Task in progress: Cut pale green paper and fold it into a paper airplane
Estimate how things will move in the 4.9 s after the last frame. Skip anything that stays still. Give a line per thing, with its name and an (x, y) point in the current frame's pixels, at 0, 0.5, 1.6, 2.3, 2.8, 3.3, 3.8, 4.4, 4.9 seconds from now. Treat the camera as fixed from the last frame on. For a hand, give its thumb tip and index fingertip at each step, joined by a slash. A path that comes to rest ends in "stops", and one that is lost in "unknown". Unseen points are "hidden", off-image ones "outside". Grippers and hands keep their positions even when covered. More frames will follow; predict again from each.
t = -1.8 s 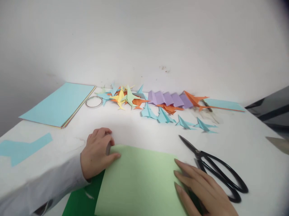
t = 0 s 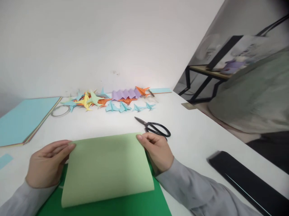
pale green paper sheet: (107, 169) (106, 173) (106, 172) (112, 172) (114, 172) (114, 172) (113, 169) (113, 170) (102, 175)
right hand: (137, 135)/(138, 144) (136, 137)/(137, 141) (135, 137)/(138, 143) (134, 140)/(137, 143) (131, 140)/(134, 144) (130, 140)/(134, 145) (132, 139)/(134, 144) (131, 138)/(134, 142) (108, 182)/(103, 158)

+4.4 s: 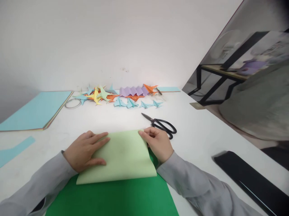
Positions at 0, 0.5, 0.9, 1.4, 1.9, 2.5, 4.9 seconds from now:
pale green paper sheet: (120, 157) (111, 160) (110, 161) (109, 162) (113, 161) (114, 154) (102, 140)
left hand: (104, 162)/(110, 139) (107, 176)/(110, 140) (109, 181)/(109, 141) (101, 191)/(109, 141) (86, 194)/(106, 144) (85, 184)/(101, 141) unknown
right hand: (138, 130)/(140, 135) (117, 164)/(112, 145) (104, 174)/(105, 144) (116, 196)/(114, 145) unknown

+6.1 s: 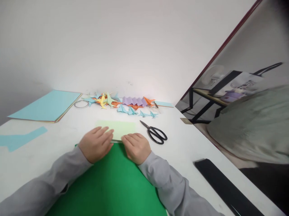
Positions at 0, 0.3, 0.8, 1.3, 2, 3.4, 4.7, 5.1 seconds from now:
pale green paper sheet: (116, 130) (113, 132) (104, 126) (105, 133) (116, 126) (106, 126) (107, 133) (121, 126)
left hand: (109, 140)/(110, 136) (115, 146)/(117, 146) (100, 134)/(104, 134) (116, 147)/(117, 146) (93, 127)/(97, 126) (96, 132)/(103, 131) (114, 145)/(116, 144) (92, 126)/(96, 127)
right hand: (126, 142)/(122, 139) (120, 147)/(117, 144) (137, 134)/(135, 135) (121, 146)/(118, 146) (136, 134)/(130, 133) (139, 133)/(132, 130) (121, 144)/(116, 144) (140, 132)/(135, 130)

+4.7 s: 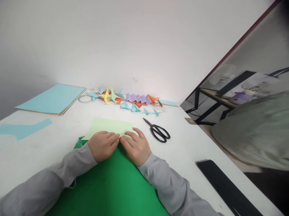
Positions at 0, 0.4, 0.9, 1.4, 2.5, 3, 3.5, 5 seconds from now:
pale green paper sheet: (111, 128) (124, 122) (121, 120) (112, 128) (105, 121) (103, 121) (100, 119) (101, 118)
black scissors: (154, 128) (154, 128) (154, 128) (154, 128) (154, 127) (148, 122) (142, 130) (139, 140)
left hand: (117, 140)/(119, 139) (96, 120)/(99, 121) (116, 130)/(117, 122) (110, 125)/(108, 117) (105, 122)/(103, 115) (104, 120)/(102, 113) (95, 114)/(97, 113) (95, 116)/(97, 111)
right hand: (124, 139)/(119, 139) (144, 128)/(138, 127) (142, 127)/(138, 130) (133, 131)/(132, 133) (157, 132)/(156, 125) (148, 127)/(148, 121) (147, 131)/(135, 129) (149, 129)/(116, 140)

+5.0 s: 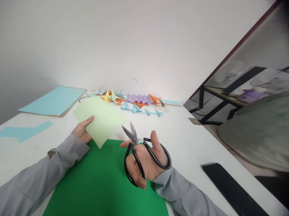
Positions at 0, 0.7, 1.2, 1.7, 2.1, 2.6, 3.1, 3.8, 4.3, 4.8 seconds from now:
pale green paper sheet: (101, 120) (102, 121) (105, 121) (102, 120) (107, 123) (109, 124) (107, 126) (99, 116) (98, 116) (100, 117)
black scissors: (138, 143) (139, 142) (141, 139) (141, 139) (140, 138) (140, 139) (138, 140) (137, 141) stops
left hand: (95, 118)/(97, 112) (96, 119)/(98, 113) (100, 122)/(100, 112) (100, 122)/(96, 107) (95, 120)/(100, 112) (97, 121)/(104, 117) (103, 123)/(106, 119) (100, 118)/(99, 110) stops
right hand: (149, 131)/(115, 143) (149, 130)/(115, 141) (153, 128)/(126, 131) (149, 129)/(126, 137) (146, 130)/(129, 145) (146, 131)/(130, 155) (146, 131)/(130, 159) (145, 131)/(120, 134) (145, 133)/(125, 152) (146, 130)/(121, 132)

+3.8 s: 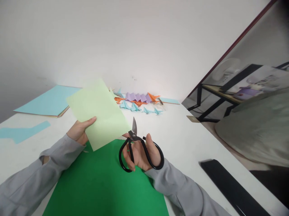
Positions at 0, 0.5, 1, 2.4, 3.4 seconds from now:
right hand: (144, 130)/(119, 133) (144, 131)/(124, 151) (145, 129)/(120, 131) (144, 129)/(119, 135) (141, 130)/(125, 157)

